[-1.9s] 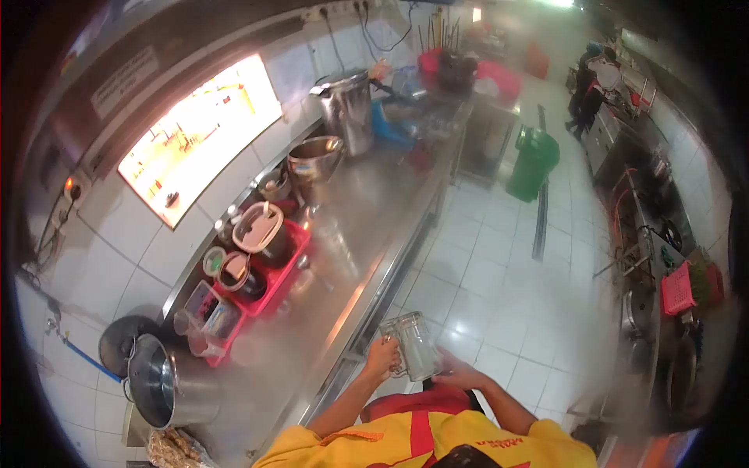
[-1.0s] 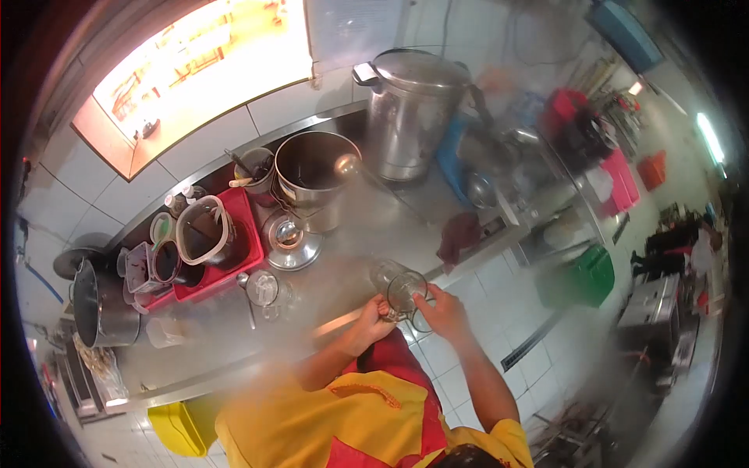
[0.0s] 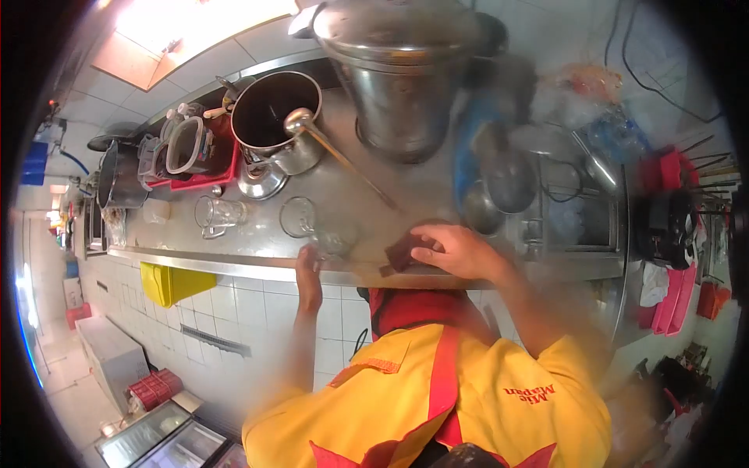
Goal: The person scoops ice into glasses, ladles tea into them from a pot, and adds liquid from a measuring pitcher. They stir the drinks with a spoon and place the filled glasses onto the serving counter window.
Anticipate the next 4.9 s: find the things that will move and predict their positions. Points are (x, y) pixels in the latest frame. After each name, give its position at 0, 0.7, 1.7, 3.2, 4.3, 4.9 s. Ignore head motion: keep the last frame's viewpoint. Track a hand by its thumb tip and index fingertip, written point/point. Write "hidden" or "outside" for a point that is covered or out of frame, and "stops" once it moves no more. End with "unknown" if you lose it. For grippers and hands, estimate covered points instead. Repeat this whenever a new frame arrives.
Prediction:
pair of clear glass mugs: (314, 228) (362, 236) (539, 310) (578, 303) (562, 309) (544, 319)
metal ice scoop: (598, 166) (598, 166) (613, 185) (575, 229) (572, 231) (591, 222)
left hand: (302, 250)/(313, 242) (369, 251)/(372, 257) (522, 330)/(527, 328) (589, 316)/(583, 327) (576, 318)/(572, 328) (561, 327)/(560, 338)
right hand: (417, 254)/(419, 232) (588, 268)/(588, 252) (597, 191)/(593, 195) (592, 228)/(590, 228) (591, 228)/(589, 226) (605, 225)/(604, 223)

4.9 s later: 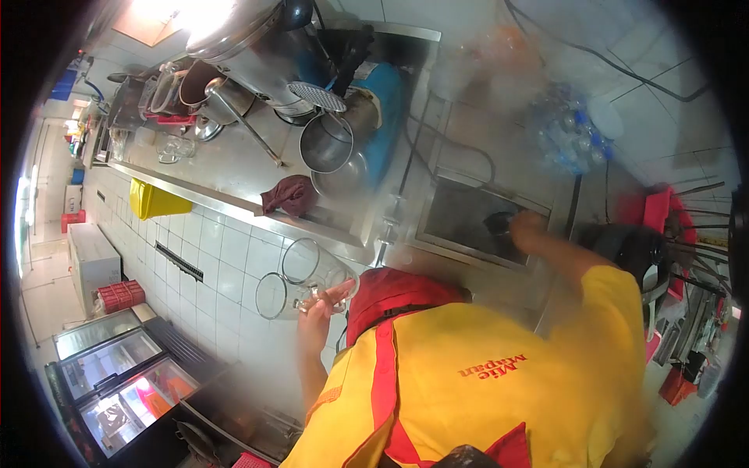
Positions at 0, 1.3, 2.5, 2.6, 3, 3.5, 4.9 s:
pair of clear glass mugs: (301, 280) (325, 277) (331, 276) (332, 273) (359, 250) (365, 242) (383, 260)
metal ice scoop: (500, 227) (489, 226) (463, 231) (463, 227) (470, 221) (498, 219) (500, 224)
left hand: (320, 299)/(328, 315) (339, 297)/(346, 314) (354, 298)/(367, 303) (357, 296)/(372, 293) (388, 283)/(394, 272) (400, 282)/(407, 271) (412, 300)/(422, 283)
right hand: (518, 237)/(520, 234) (509, 236)/(510, 236) (478, 233)/(479, 232) (480, 234)/(482, 233) (498, 247)/(501, 242) (551, 240)/(558, 229) (513, 231)/(512, 228)

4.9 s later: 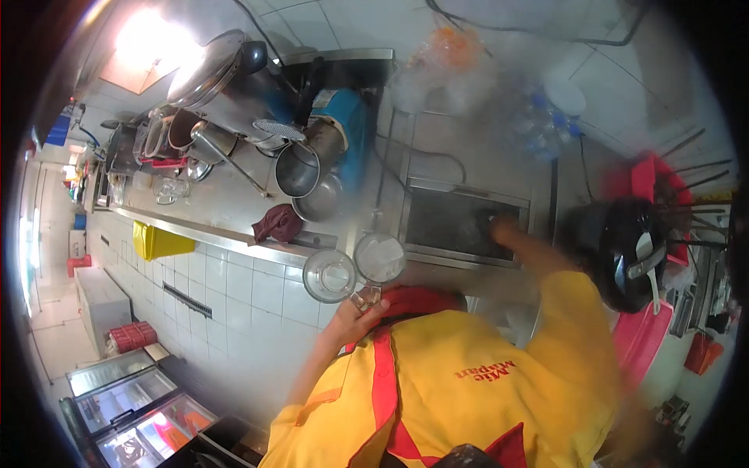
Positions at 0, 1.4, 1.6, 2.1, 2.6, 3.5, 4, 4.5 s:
pair of clear glass mugs: (355, 268) (344, 276) (345, 277) (347, 276) (364, 262) (343, 262) (321, 304) (272, 327)
metal ice scoop: (482, 223) (450, 230) (439, 222) (444, 228) (431, 229) (468, 230) (449, 236) hidden
steel sliding ice bin lid: (470, 154) (470, 154) (470, 154) (470, 154) (470, 154) (470, 154) (473, 179) (455, 228)
left hand: (386, 302)/(396, 286) (377, 304)/(386, 294) (378, 307)/(388, 296) (375, 309)/(380, 300) (389, 305)/(395, 302) (364, 296)/(376, 304) (345, 331)/(344, 323) (273, 336)/(280, 341)
right hand: (496, 229)/(496, 226) (465, 240)/(468, 237) (456, 239)/(461, 235) (475, 244)/(479, 240) (500, 228)/(505, 212) (492, 232)/(500, 224) (466, 216)/(469, 206) (443, 267)/(453, 256)

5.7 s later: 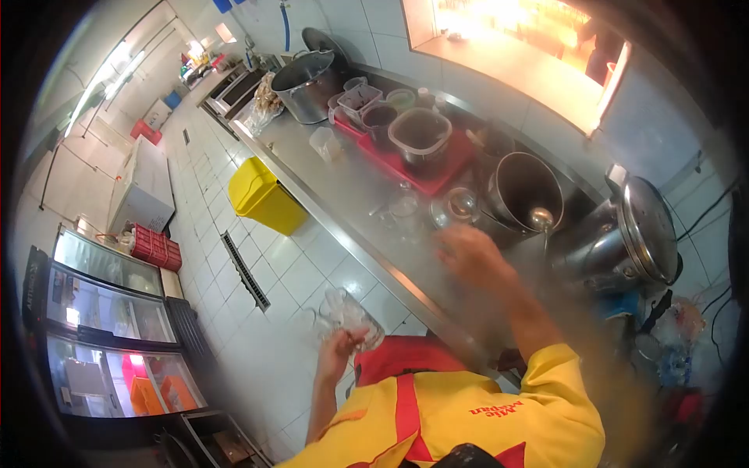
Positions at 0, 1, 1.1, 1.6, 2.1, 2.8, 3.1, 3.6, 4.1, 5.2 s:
pair of clear glass mugs: (346, 319) (339, 166) (338, 167) (341, 172) (340, 183) (339, 175) (340, 167) (352, 157) (376, 153) (376, 141)
left hand: (339, 332)/(355, 333) (347, 183)/(354, 182) (347, 184)/(356, 181) (346, 188)/(347, 189) (348, 200)/(350, 200) (350, 189)/(350, 193) (352, 184)/(355, 189) (355, 176)/(367, 178) (368, 164)/(378, 175) (372, 152)/(381, 168)
right hand: (441, 253)/(441, 237) (380, 202)/(383, 206) (384, 199)/(388, 203) (368, 156)/(373, 167) (603, 57)/(603, 60) (518, 45)/(524, 42) (432, 128)/(438, 128) (411, 121)/(418, 130) (455, 110)/(457, 115) (461, 100)/(464, 107)

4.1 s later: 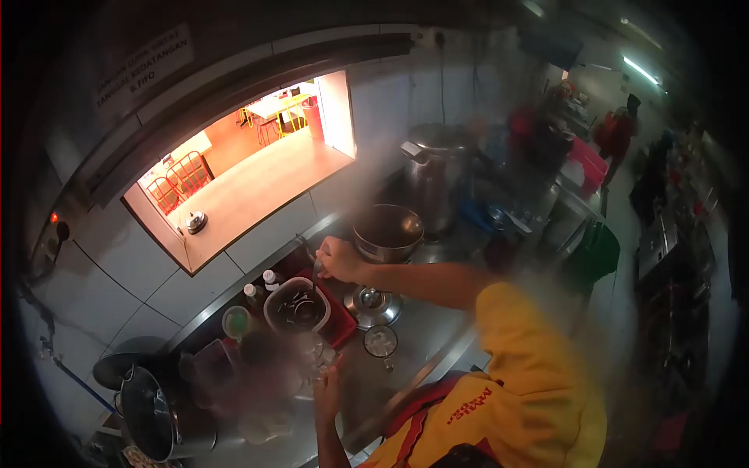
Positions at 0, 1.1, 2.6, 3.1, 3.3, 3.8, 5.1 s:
pair of clear glass mugs: (316, 360) (313, 350) (308, 360) (310, 356) (316, 353) (315, 351) (303, 401)
small metal syrup ladle: (312, 284) (317, 279) (323, 312) (320, 299) (315, 297) (303, 289) (318, 310)
left hand: (331, 370)/(340, 364) (328, 356)/(346, 353) (329, 352)/(341, 370) (332, 356)/(340, 373) (337, 360)/(345, 375) (337, 358)/(338, 377) (328, 404)/(348, 416)
right hand: (317, 252)/(321, 254) (320, 237)/(325, 239) (346, 294)/(347, 290) (332, 278)/(335, 277) (323, 279)/(328, 277) (306, 247)/(312, 252) (445, 262)/(441, 260)

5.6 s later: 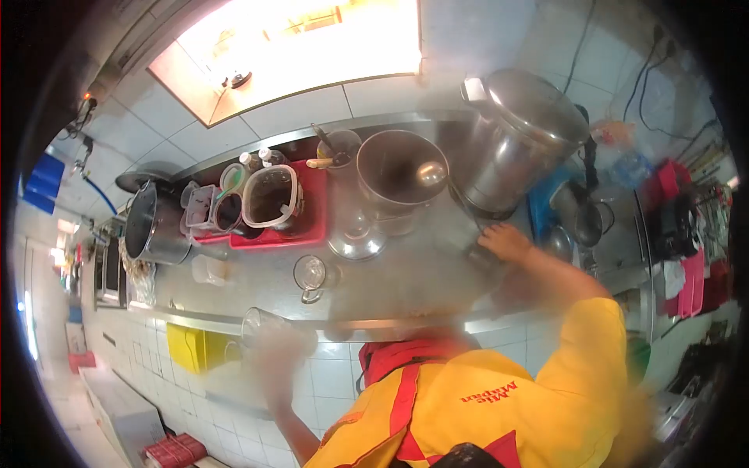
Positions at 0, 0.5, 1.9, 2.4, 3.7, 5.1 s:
pair of clear glass mugs: (272, 331) (310, 317) (353, 255) (362, 242) (376, 247) (393, 257)
long steel ladle: (461, 204) (465, 192) (414, 156) (361, 197) (406, 191) (404, 128)
left hand: (264, 348)/(284, 366) (329, 344)/(358, 338) (374, 282)/(387, 303) (372, 233)/(379, 266) (391, 270)/(381, 295) (403, 262)/(390, 295)
right hand: (492, 248)/(485, 241) (455, 199)/(451, 187) (446, 125)/(445, 143) (474, 143)/(465, 151) (431, 198)/(424, 191) (457, 73)/(457, 95)

